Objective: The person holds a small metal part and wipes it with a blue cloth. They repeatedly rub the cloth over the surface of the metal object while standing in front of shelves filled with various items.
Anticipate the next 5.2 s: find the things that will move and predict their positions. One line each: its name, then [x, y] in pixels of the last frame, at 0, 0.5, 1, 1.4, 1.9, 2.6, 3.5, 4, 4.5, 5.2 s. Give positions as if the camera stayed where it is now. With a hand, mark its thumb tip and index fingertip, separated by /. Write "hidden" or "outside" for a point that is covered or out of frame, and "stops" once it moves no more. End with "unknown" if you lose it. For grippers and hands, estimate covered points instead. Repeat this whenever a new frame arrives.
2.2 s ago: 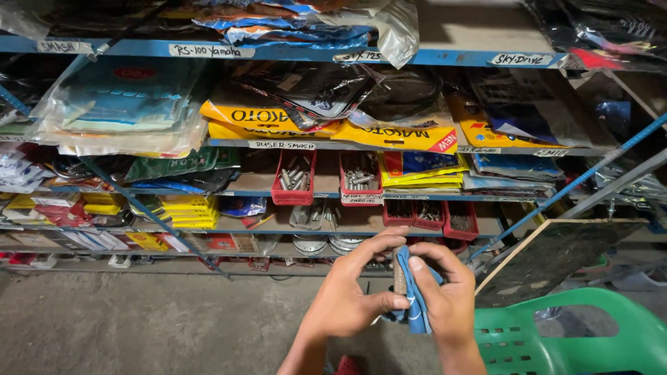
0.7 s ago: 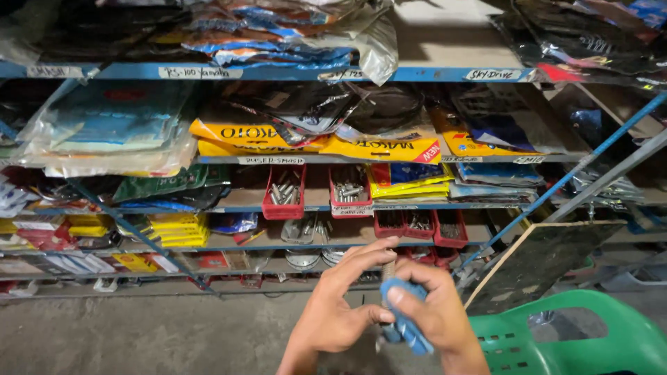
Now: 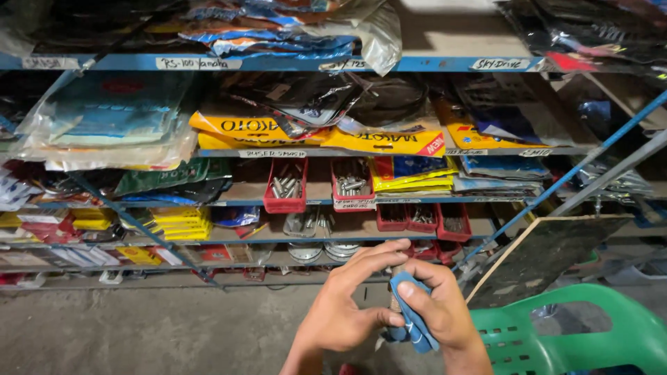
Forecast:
blue cloth: [413, 310] [413, 309] [399, 313] [401, 302] [390, 312] [402, 301] [383, 311] [376, 310] [373, 298] [348, 289]
dull metal spring: [395, 293] [394, 304] [381, 283] [386, 292] [373, 266] [388, 285] [368, 271] [362, 274] [358, 267] [350, 266]
left hand: [404, 328]/[405, 259] [403, 336]/[406, 266] [389, 318]/[387, 256] [396, 323]/[394, 256] [386, 303]/[378, 238] [403, 319]/[404, 243] [354, 264]/[378, 255] [343, 263]/[369, 259] [341, 256]/[366, 251] [333, 255]/[358, 251]
right hand: [404, 289]/[398, 292] [405, 284]/[392, 278] [386, 290]/[384, 298] [395, 269]/[383, 276] [377, 288]/[376, 299] [401, 261]/[386, 273] [365, 301]/[378, 301] [366, 293]/[378, 301] [358, 294]/[370, 272] [353, 296]/[350, 284]

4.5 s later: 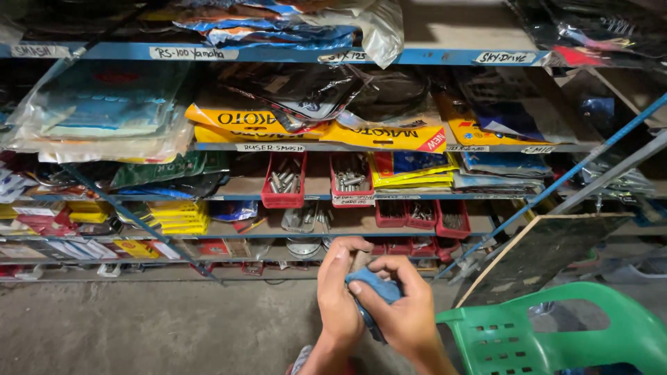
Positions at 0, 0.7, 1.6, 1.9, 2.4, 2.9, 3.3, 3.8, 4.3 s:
blue cloth: [373, 295] [348, 286] [376, 302] [373, 302] [377, 297] [367, 304] [367, 303] [382, 288] [377, 291]
dull metal spring: [359, 265] [350, 263] [365, 262] [366, 261] [365, 262] [355, 257] [354, 261] [354, 266] [342, 267]
left hand: [341, 254]/[367, 248] [333, 252]/[358, 248] [353, 259]/[380, 243] [357, 259]/[376, 245] [359, 257]/[375, 244] [345, 254]/[365, 244] [352, 259]/[364, 245] [373, 267]/[375, 251] [363, 260]/[368, 253]
right hand: [358, 291]/[370, 269] [353, 293]/[350, 281] [362, 287]/[370, 281] [370, 276]/[373, 273] [368, 284]/[374, 277] [352, 291]/[361, 293] [354, 293]/[357, 281] [392, 258]/[384, 251] [387, 270]/[376, 244]

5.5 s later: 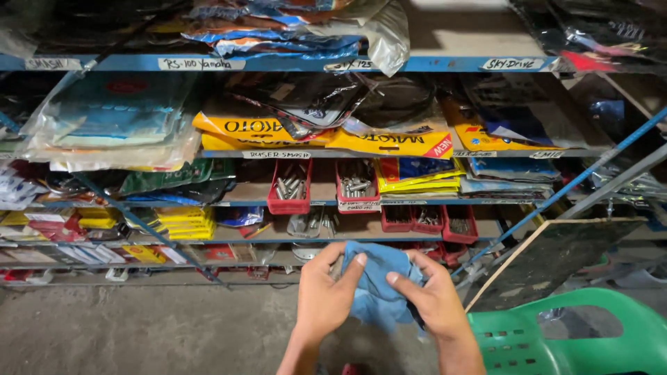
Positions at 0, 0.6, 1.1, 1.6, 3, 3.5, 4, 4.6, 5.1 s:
blue cloth: [379, 284] [390, 260] [405, 255] [404, 263] [350, 273] [318, 276] [296, 280] [293, 309] [293, 290]
dull metal spring: [336, 268] [363, 276] [368, 276] [354, 268] [329, 271] [307, 278] [287, 285] [279, 271] [281, 269]
left hand: [359, 263]/[360, 253] [384, 274]/[376, 247] [396, 283]/[383, 260] [349, 247]/[363, 245] [330, 244]/[338, 227] [302, 247]/[309, 234] [279, 254]/[291, 242] [275, 247]/[280, 237] [276, 251]/[291, 246]
right hand: [392, 281]/[391, 265] [391, 268]/[390, 244] [419, 246]/[407, 232] [405, 259]/[413, 243] [352, 282]/[346, 255] [329, 286]/[311, 260] [304, 292]/[288, 261] [294, 314]/[279, 297] [300, 303]/[281, 276]

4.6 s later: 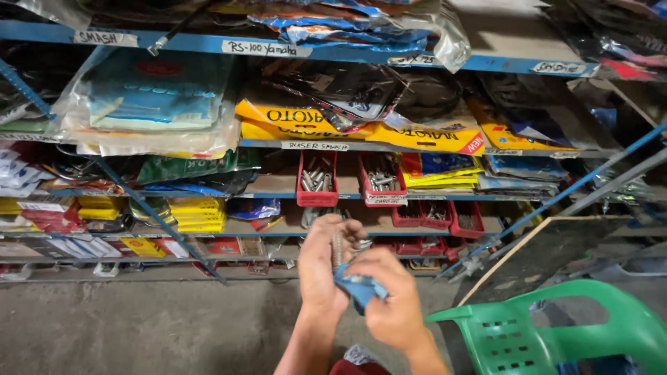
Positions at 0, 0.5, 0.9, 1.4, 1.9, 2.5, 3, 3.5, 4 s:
blue cloth: [360, 285] [363, 267] [358, 276] [380, 255] [351, 194] [402, 195] [401, 186] [407, 173] [380, 204]
dull metal spring: [338, 251] [338, 249] [339, 248] [327, 232] hidden hidden hidden hidden hidden
shiny metal spring: hidden hidden hidden hidden hidden hidden hidden [390, 160] [363, 190]
left hand: [335, 228]/[338, 218] [339, 231]/[355, 226] [328, 233]/[343, 230] [338, 221]/[336, 212] [341, 192]/[333, 183] [383, 185]/[384, 183] [381, 175]/[377, 176] [393, 175]/[392, 155] [365, 216]/[364, 184]
right hand: [359, 291]/[347, 274] [367, 280]/[354, 253] [364, 285]/[347, 263] [383, 262]/[388, 235] [351, 203]/[350, 188] [406, 196]/[411, 178] [406, 184]/[406, 171] [405, 177]/[404, 160] [377, 211]/[373, 190]

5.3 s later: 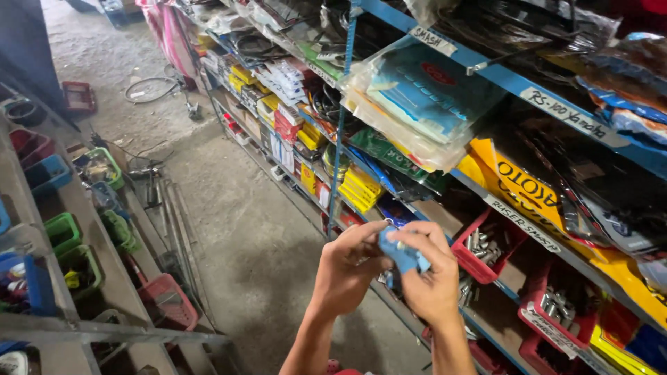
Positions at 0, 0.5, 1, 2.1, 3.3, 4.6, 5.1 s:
blue cloth: [401, 253] [412, 273] [408, 261] [389, 267] [400, 252] [407, 257] [423, 256]
shiny metal spring: [384, 235] [396, 244] [388, 247] [368, 240] [400, 236] [403, 238] [402, 253]
left hand: [390, 266]/[387, 228] [393, 271]/[397, 234] [395, 279]/[394, 239] [366, 271]/[370, 227] [384, 267]/[390, 238] [392, 262]/[393, 240] [402, 268]/[406, 241]
right hand: [397, 257]/[389, 237] [405, 272]/[400, 256] [402, 263]/[398, 242] [383, 295]/[372, 248] [399, 247]/[401, 233] [402, 248]/[394, 236] [423, 244]/[413, 237]

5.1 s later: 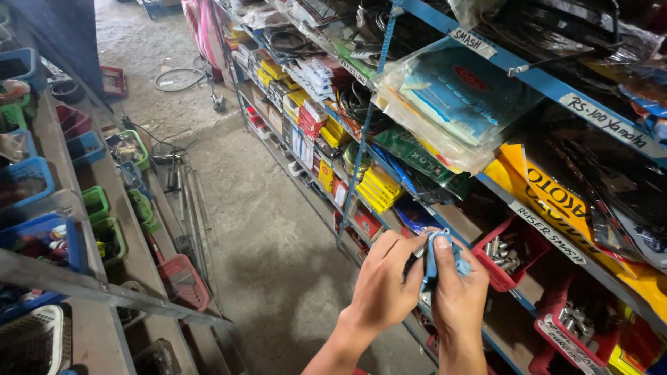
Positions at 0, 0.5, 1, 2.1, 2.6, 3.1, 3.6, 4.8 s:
blue cloth: [442, 256] [443, 257] [446, 271] [452, 293] [520, 362] outside outside outside
shiny metal spring: [421, 250] [420, 253] [432, 254] [445, 261] [518, 314] [576, 356] hidden outside
left hand: [421, 264]/[427, 237] [422, 262]/[428, 240] [425, 280]/[437, 239] [459, 271]/[472, 246] [511, 290]/[547, 310] [566, 333]/[610, 356] outside outside
right hand: [443, 244]/[432, 236] [438, 247]/[433, 239] [443, 259]/[434, 253] [447, 281]/[447, 265] [508, 358]/[539, 334] outside outside outside

